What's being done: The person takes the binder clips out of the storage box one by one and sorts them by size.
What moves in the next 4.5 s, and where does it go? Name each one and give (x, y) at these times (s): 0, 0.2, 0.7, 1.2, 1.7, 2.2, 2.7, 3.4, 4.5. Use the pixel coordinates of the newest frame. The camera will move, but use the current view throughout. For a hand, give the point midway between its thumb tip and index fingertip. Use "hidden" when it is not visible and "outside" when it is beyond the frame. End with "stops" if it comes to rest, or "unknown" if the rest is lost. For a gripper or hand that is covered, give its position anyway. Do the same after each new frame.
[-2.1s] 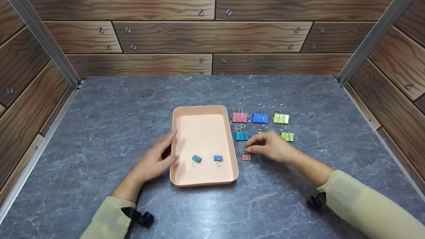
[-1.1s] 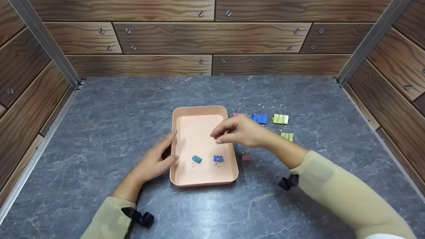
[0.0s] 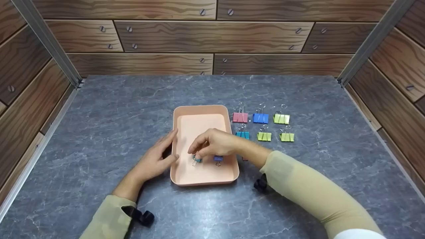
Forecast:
small teal binder clip: (197, 160) (197, 160) (196, 160) (195, 161) (195, 161) (195, 161) (197, 157) (201, 152) (254, 141)
right hand: (200, 158) (200, 159) (200, 162) (200, 164) (201, 164) (202, 163) (201, 162) (206, 152) (259, 139)

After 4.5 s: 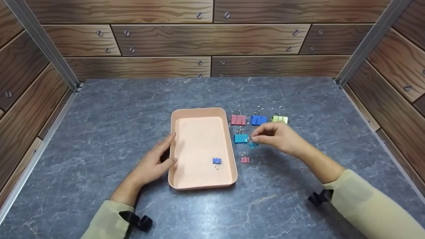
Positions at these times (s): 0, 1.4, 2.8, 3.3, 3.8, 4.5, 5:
small teal binder clip: (252, 143) (265, 155) (265, 159) stops
right hand: (257, 142) (268, 153) (272, 150) (261, 139) (231, 146) (221, 158) (221, 163)

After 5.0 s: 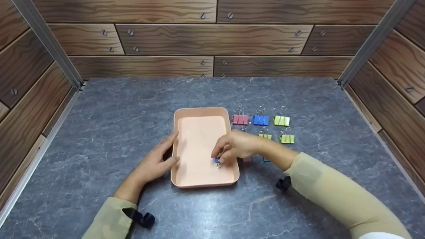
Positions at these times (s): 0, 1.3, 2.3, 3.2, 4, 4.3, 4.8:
small blue binder clip: (218, 161) (215, 166) (218, 163) (230, 145) (270, 141) (280, 143) (286, 150)
right hand: (223, 162) (219, 168) (219, 165) (233, 145) (273, 139) (282, 142) (289, 148)

